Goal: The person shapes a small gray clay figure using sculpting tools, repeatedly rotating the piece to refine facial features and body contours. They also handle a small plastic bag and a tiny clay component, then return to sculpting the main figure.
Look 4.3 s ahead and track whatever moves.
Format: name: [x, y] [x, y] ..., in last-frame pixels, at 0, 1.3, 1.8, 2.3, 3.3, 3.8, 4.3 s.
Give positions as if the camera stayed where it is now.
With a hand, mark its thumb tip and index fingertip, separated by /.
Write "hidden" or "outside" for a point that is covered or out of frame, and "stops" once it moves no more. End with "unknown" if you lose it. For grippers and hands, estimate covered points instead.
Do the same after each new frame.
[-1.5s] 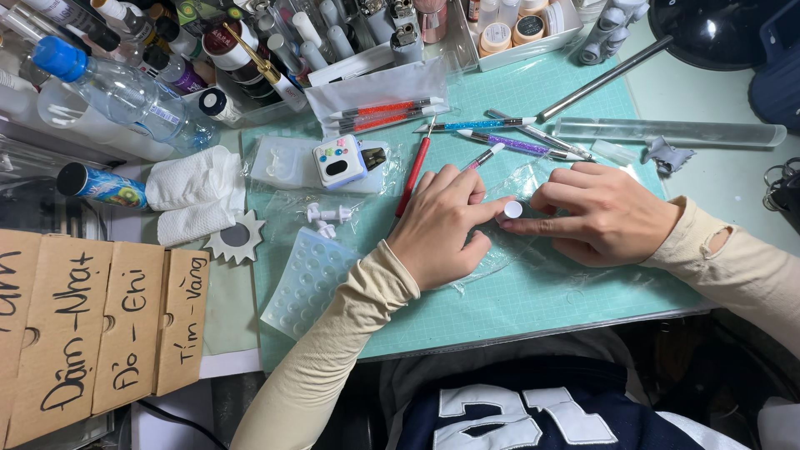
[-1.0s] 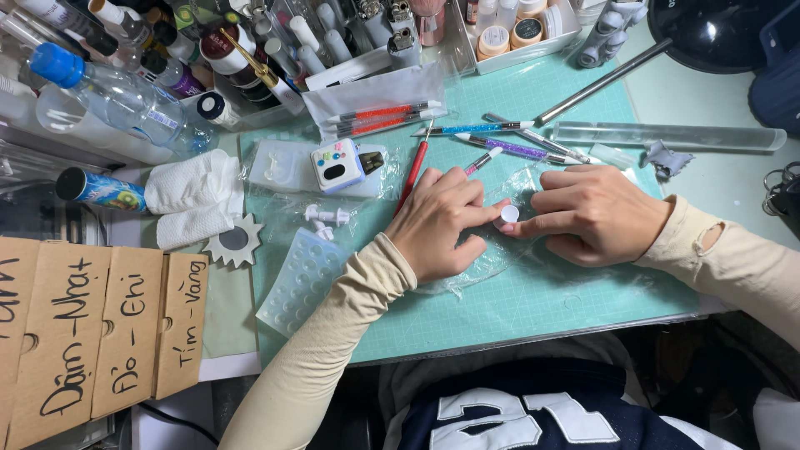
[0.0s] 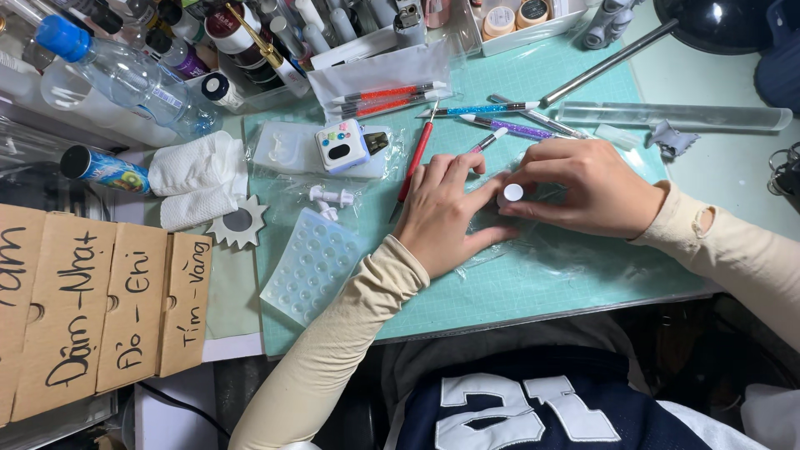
white plunger cutter: [512, 194] [626, 175] hidden hidden hidden [626, 151] [626, 151]
clear plastic film: [494, 247] [494, 247] [494, 247] [495, 214] [428, 214] [385, 190] [385, 190]
left hand: [506, 238]/[503, 179] [482, 198]/[488, 171] [484, 201]/[487, 174] [486, 200]/[490, 173] [423, 177]/[410, 179] [481, 206]/[484, 174] [489, 210]/[495, 189]
right hand: [516, 211]/[510, 185] [662, 176]/[615, 167] [548, 168]/[529, 145] [541, 188]/[534, 170] [531, 167]/[523, 151] [528, 197]/[525, 179] [522, 202]/[517, 176]

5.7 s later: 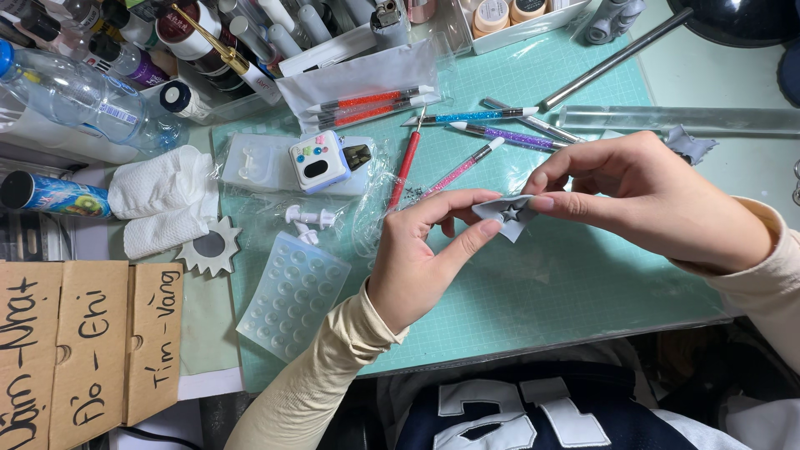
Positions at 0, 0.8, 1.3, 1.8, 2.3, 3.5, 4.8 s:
flat gray clay sheet: [506, 214] [504, 219] [503, 226] [504, 227] [501, 226] [504, 232] [529, 221]
left hand: [497, 232]/[497, 198] [492, 227]/[493, 205] [491, 221]/[487, 212] [494, 222]/[485, 215] [491, 227]/[480, 225] [491, 232]/[475, 231] [473, 234]/[475, 219]
right hand: [550, 208]/[533, 205] [540, 222]/[525, 204] [533, 230]/[520, 207] [533, 229]/[520, 205] [533, 239]/[512, 221] [537, 234]/[530, 217] [561, 218]/[543, 210]

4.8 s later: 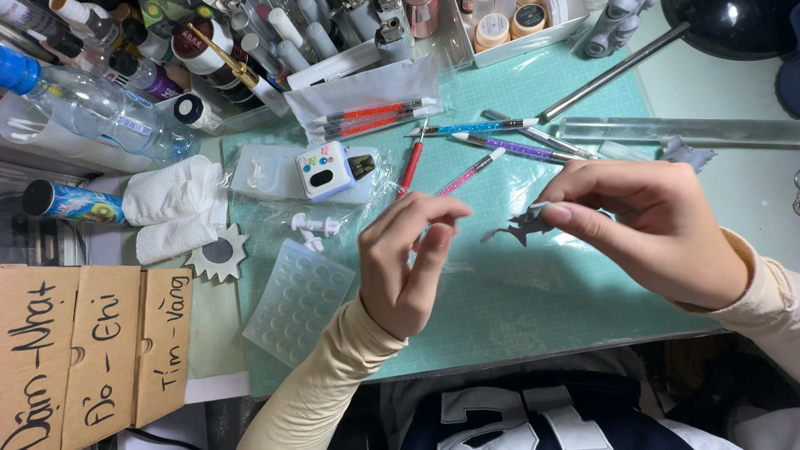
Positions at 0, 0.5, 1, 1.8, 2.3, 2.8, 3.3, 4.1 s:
flat gray clay sheet: [525, 222] [518, 231] [519, 232] [511, 240] stops
tiny gray clay star: hidden hidden hidden [473, 203] [508, 225] [514, 236] [518, 243] [520, 241]
left hand: [469, 235]/[472, 220] [505, 240]/[498, 227] [501, 239]/[495, 235] [472, 218]/[482, 209] [502, 255]/[508, 235] [501, 250]/[508, 241] [503, 256]/[517, 246] [511, 260]/[514, 249]
right hand: [557, 220]/[540, 212] [532, 234]/[524, 225] [535, 233]/[526, 224] [535, 230]/[519, 210] [539, 217]/[517, 193] [535, 239]/[526, 223] [536, 248]/[528, 226] [532, 249]/[529, 228]

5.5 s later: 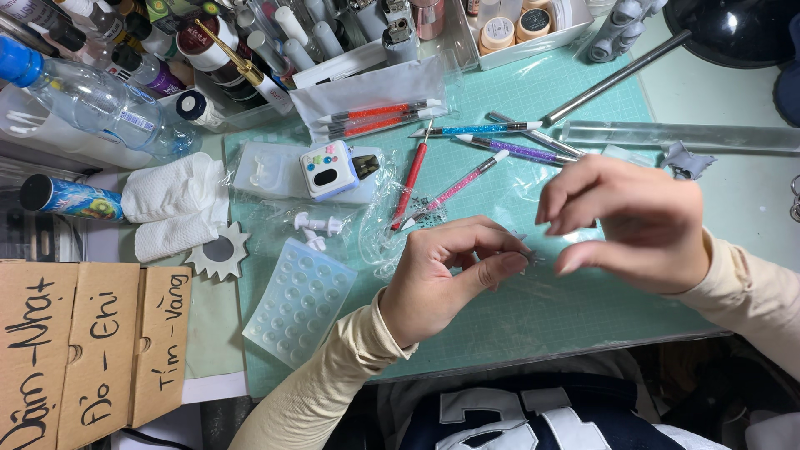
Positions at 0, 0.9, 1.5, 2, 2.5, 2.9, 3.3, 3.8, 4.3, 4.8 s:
tiny gray clay star: [529, 254] [530, 251] [514, 210] [617, 116] outside outside outside [598, 165] [567, 178] [554, 166]
gray clay sculpted lighter: [615, 30] [615, 30] [615, 30] [615, 30] [615, 30] [640, 2] [598, 31] [543, 131] [542, 139] [546, 139]
left hand: [517, 265]/[523, 259] [517, 263]/[521, 253] [492, 219]/[509, 215] [501, 163]/[530, 158] outside outside outside [499, 127]/[516, 103] [486, 143]/[505, 114] [482, 149]/[501, 123]
right hand: [554, 262]/[558, 238] [558, 228]/[544, 230] [528, 221]/[516, 201] [638, 127]/[625, 117] outside outside outside [612, 181]/[615, 163] [579, 195]/[585, 175] [560, 179]/[568, 159]

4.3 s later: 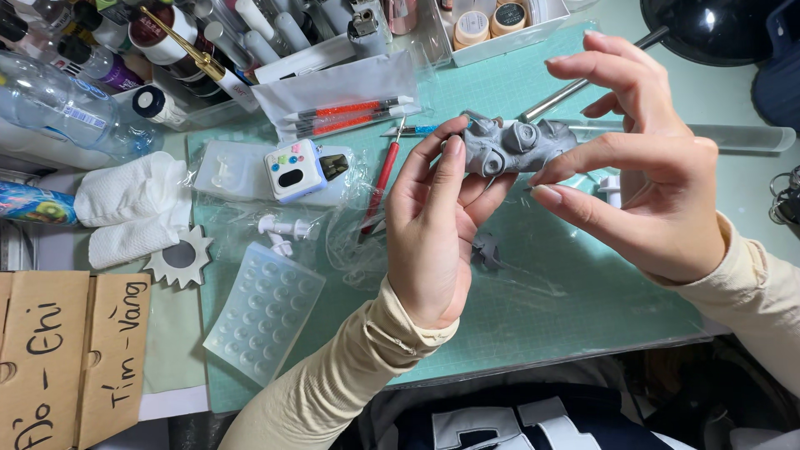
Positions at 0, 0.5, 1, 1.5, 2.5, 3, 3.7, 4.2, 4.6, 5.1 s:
tiny gray clay star: [530, 186] [519, 174] hidden hidden hidden hidden hidden hidden hidden hidden
gray clay sculpted lighter: [514, 145] [517, 145] [514, 149] [517, 154] [520, 154] [527, 157] [520, 158] [518, 162] [527, 168] [526, 170]
left hand: [448, 151]/[468, 121] [444, 158]/[465, 130] [446, 162]/[468, 134] [445, 167]/[465, 140] [451, 169]/[467, 138] [459, 170]/[473, 141] [519, 200]/[472, 140] [519, 201]/[473, 137] [530, 211]/[486, 139] [531, 214]/[487, 142]
right hand: [543, 204]/[547, 183] [526, 187]/[532, 167] [550, 162]/[554, 145] [539, 200]/[542, 175] [546, 194]/[549, 174] [537, 198]/[538, 176] [581, 167]/[571, 153] [587, 195]/[598, 173] [567, 211]/[594, 201] [560, 226]/[598, 209]

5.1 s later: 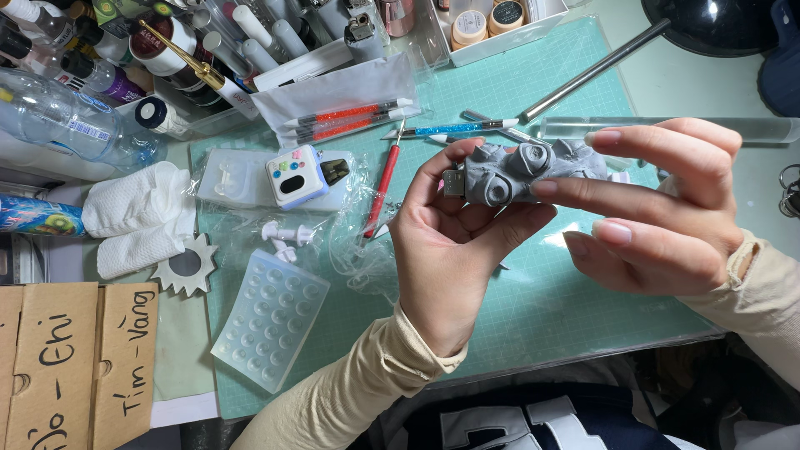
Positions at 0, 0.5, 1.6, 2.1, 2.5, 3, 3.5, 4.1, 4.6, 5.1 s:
flat gray clay sheet: [499, 254] [499, 254] [499, 254] [499, 254] [499, 254] [499, 256] [489, 221] [504, 232] [507, 244] [507, 244]
gray clay sculpted lighter: [526, 170] [538, 169] [561, 30] [556, 29] [549, 33] stops
left hand: [531, 216]/[485, 143] [539, 213]/[497, 139] outside outside outside [495, 276]/[492, 239] [481, 234]/[467, 220] [473, 259]/[467, 229] [475, 243]/[481, 220] [484, 240]/[492, 201]
right hand: [561, 228]/[599, 212] [602, 206]/[680, 180] [776, 3]/outside [774, 7]/outside outside [526, 274]/[511, 242] [516, 238]/[502, 214] [546, 233]/[523, 220] [565, 215]/[547, 189] [591, 217]/[562, 197]

